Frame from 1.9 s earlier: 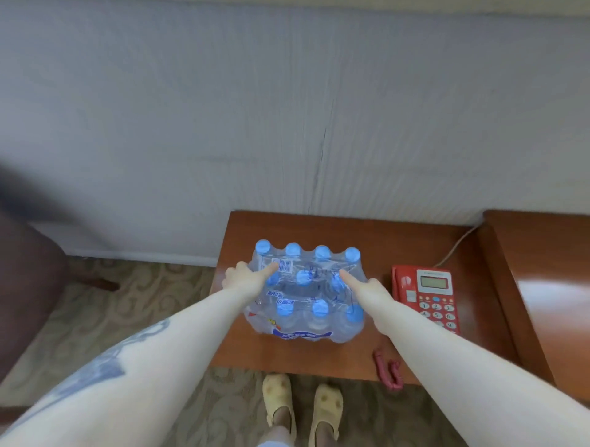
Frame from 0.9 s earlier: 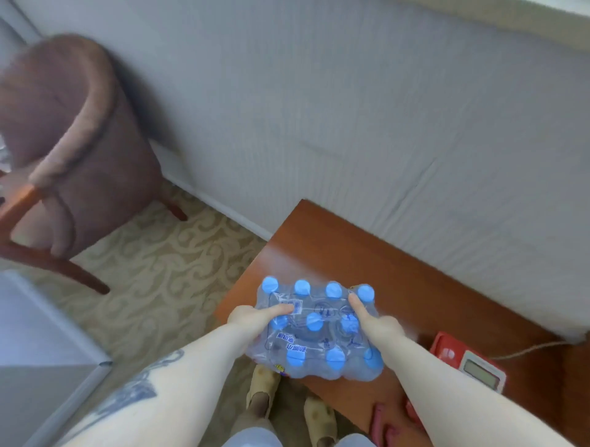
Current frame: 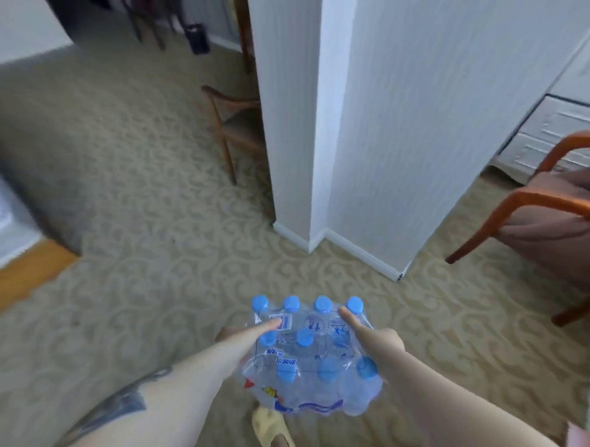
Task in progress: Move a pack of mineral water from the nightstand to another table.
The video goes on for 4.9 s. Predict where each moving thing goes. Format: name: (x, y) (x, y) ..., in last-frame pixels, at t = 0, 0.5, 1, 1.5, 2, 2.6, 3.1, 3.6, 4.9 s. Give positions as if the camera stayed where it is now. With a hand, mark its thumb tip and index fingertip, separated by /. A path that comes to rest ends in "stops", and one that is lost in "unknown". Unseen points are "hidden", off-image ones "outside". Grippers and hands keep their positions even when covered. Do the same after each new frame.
shrink-wrapped pack of water bottles: (310, 358) (193, 273) (170, 211) (111, 166) (114, 115) (110, 87) (129, 60) (137, 39) outside
blue-capped water bottle: (305, 341) (180, 260) (157, 200) (98, 155) (104, 103) (101, 77) (122, 51) (133, 32) outside
blue-capped water bottle: (341, 340) (207, 248) (178, 186) (119, 146) (119, 96) (115, 72) (134, 46) (142, 28) outside
left hand: (287, 320)/(265, 331) (156, 246)/(152, 276) (130, 191)/(130, 226) (75, 140)/(75, 169) (87, 101)/(74, 113) (78, 74)/(77, 77) (103, 50)/(101, 50) (118, 29)/(116, 29) outside
right hand: (336, 308)/(366, 339) (195, 222)/(231, 239) (163, 167)/(193, 182) (109, 127)/(138, 146) (114, 82)/(136, 95) (125, 67)/(129, 73) (143, 43)/(146, 49) (150, 25)/(152, 30) outside

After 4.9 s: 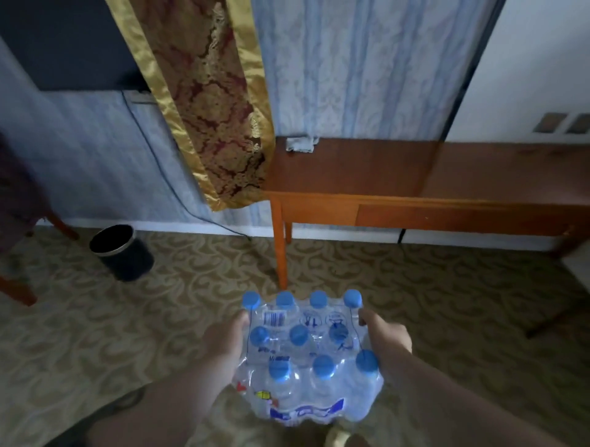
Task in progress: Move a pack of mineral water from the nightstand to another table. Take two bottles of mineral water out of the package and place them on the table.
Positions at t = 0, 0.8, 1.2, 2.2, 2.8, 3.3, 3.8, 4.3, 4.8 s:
shrink-wrapped pack of water bottles: (306, 359) (322, 133) (327, 125) (327, 130) stops
blue-capped water bottle: (299, 339) (322, 123) (326, 116) (325, 121) (328, 112) (325, 116) (329, 98) (324, 98) (324, 98)
blue-capped water bottle: (337, 337) (344, 121) (346, 115) (343, 119) hidden hidden hidden hidden hidden
left hand: (247, 315)/(249, 336) (289, 108)/(285, 117) (299, 103)/(296, 111) (297, 111)/(300, 124) (325, 104)/(328, 99) (318, 106)/(324, 102) (323, 106)/(330, 92) (332, 107)/(327, 90) (335, 99)/(323, 91)
right hand: (358, 318)/(360, 332) (358, 107)/(361, 117) (358, 104)/(359, 113) (351, 110)/(352, 123) (329, 112)/(330, 109) (320, 113)/(330, 114) (322, 89)/(337, 89) (338, 98)/(338, 105) (343, 108)/(345, 110)

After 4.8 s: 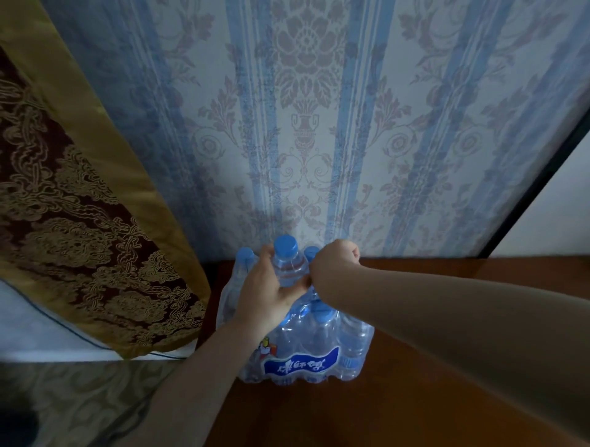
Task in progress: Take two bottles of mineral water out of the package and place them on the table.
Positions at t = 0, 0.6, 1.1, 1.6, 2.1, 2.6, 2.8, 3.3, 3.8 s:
blue-capped water bottle: (291, 275) (294, 278) (294, 286) (291, 272) (237, 227) (286, 218) (344, 225) (522, 405) (523, 319)
blue-capped water bottle: hidden (327, 291) (325, 288) (327, 289) (307, 274) (353, 225) (409, 247) outside outside
left hand: (315, 277)/(288, 256) (313, 287)/(301, 263) (298, 266)/(295, 261) (294, 240)/(289, 240) (242, 158)/(234, 164) (314, 143)/(301, 140) (407, 138)/(375, 139) (553, 344)/(526, 342) (541, 284)/(524, 283)
right hand: (334, 278)/(336, 278) (329, 292)/(326, 277) (313, 295)/(331, 281) (319, 287)/(326, 271) (279, 254)/(297, 244) (351, 151)/(388, 169) (412, 169)/(463, 186) (588, 352)/outside (585, 291)/outside

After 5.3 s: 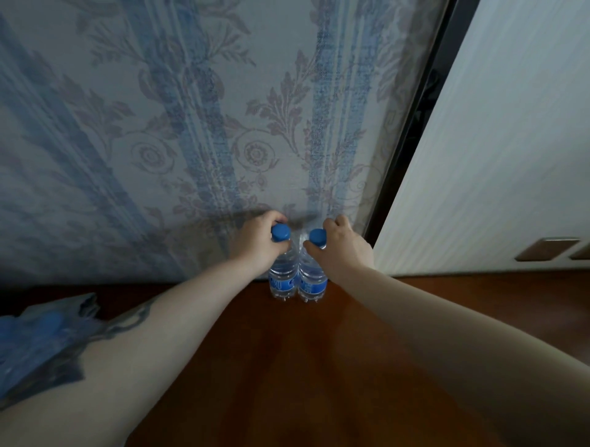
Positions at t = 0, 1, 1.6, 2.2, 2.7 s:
left hand: (289, 243)/(286, 220) (290, 245)/(291, 222) (291, 244)/(287, 222) (293, 254)/(277, 230) (290, 251)/(278, 226)
right hand: (306, 238)/(325, 232) (315, 246)/(309, 226) (311, 247)/(315, 229) (306, 254)/(324, 230) (308, 252)/(327, 226)

